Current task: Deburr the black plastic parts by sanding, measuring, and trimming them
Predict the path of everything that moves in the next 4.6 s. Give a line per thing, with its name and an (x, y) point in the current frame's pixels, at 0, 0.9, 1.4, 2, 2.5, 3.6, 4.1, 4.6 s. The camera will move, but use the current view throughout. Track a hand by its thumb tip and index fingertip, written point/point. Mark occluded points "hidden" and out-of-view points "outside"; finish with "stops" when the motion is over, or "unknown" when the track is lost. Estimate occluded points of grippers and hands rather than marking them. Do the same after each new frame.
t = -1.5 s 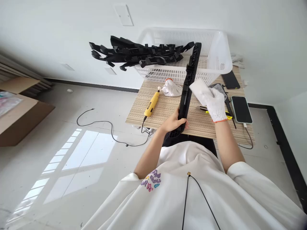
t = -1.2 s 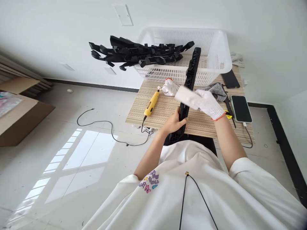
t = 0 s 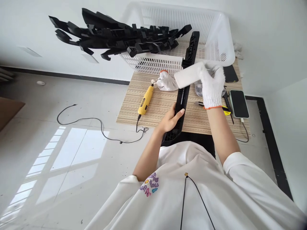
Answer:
long black plastic part: (185, 87) (180, 94) (179, 88) (176, 85) (176, 84) (182, 87) stops
white and gray-green rectangular block: hidden (188, 86) (183, 90) (179, 87) (177, 84) (186, 83) (187, 81) hidden
left hand: (185, 109)/(183, 108) (183, 108)/(182, 109) (184, 110)/(181, 107) (179, 103)/(181, 104) (179, 102)/(180, 102) (183, 106)/(183, 106) stops

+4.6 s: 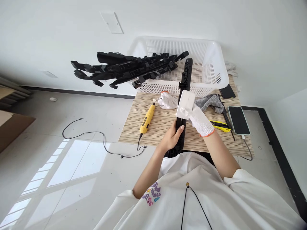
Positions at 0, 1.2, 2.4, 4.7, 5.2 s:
long black plastic part: (182, 106) (183, 115) (183, 111) (185, 104) (183, 106)
white and gray-green rectangular block: hidden (180, 107) (183, 105) (192, 101) (190, 99)

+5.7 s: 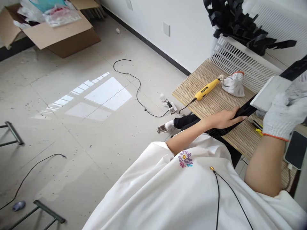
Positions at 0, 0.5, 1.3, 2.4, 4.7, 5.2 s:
long black plastic part: (263, 97) (259, 93) (257, 96) (246, 90) (237, 91) (247, 93)
white and gray-green rectangular block: (271, 94) (266, 92) (270, 99) (234, 107) (257, 88) (248, 90)
left hand: (250, 117)/(242, 116) (245, 118)/(241, 115) (241, 116)/(237, 115) (230, 112)/(222, 108) (227, 110)/(223, 106) unknown
right hand: (273, 96)/(296, 86) (242, 103)/(286, 89) (255, 108)/(266, 95) (231, 113)/(238, 98) (267, 84)/(248, 93) (256, 84)/(249, 92)

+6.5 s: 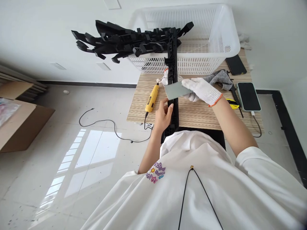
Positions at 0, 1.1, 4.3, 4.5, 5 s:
long black plastic part: (173, 83) (175, 82) (173, 85) (173, 86) (175, 95)
white and gray-green rectangular block: (178, 89) hidden (174, 102) (175, 91) (178, 89)
left hand: (173, 105)/(170, 101) (176, 109)/(172, 104) (172, 108)/(169, 107) (172, 109)/(170, 111) (175, 100)/(176, 103)

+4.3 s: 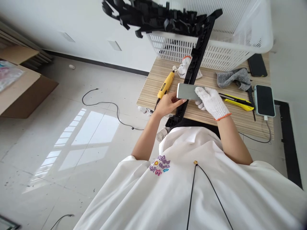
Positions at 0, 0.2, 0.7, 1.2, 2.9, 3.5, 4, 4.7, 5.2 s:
long black plastic part: (192, 73) (192, 74) (192, 85) (199, 84) (191, 70) (197, 74) (195, 81) (200, 86) (203, 86)
white and gray-green rectangular block: (189, 92) (194, 80) (197, 79) (199, 64) hidden (201, 67) (194, 73) (204, 75) (207, 70)
left hand: (186, 98)/(182, 97) (187, 99)/(182, 101) (192, 90)/(190, 93) (198, 90)/(196, 94) (189, 85)/(187, 92) (191, 88)/(189, 96) (192, 91)/(191, 97) (194, 94)/(193, 99) (196, 95)/(193, 101)
right hand: (195, 85)/(195, 95) (201, 75)/(199, 85) (205, 69)/(206, 80) (210, 60)/(207, 71) unknown

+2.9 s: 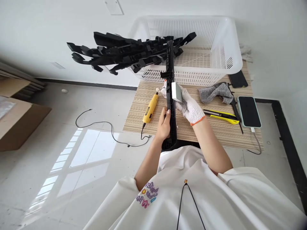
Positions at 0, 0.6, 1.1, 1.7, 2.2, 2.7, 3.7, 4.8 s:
long black plastic part: (171, 95) (178, 96) (178, 103) (183, 106) (187, 106) (181, 105) (175, 100) (171, 100)
white and gray-green rectangular block: hidden (179, 93) (174, 97) (184, 98) (183, 98) (191, 93) (171, 90) (165, 94)
left hand: (171, 109)/(171, 114) (174, 111)/(174, 118) (175, 113)/(176, 118) (179, 116)/(179, 120) (181, 116)/(179, 122) (178, 116)/(177, 120) (174, 111)/(174, 116) (174, 111)/(172, 114)

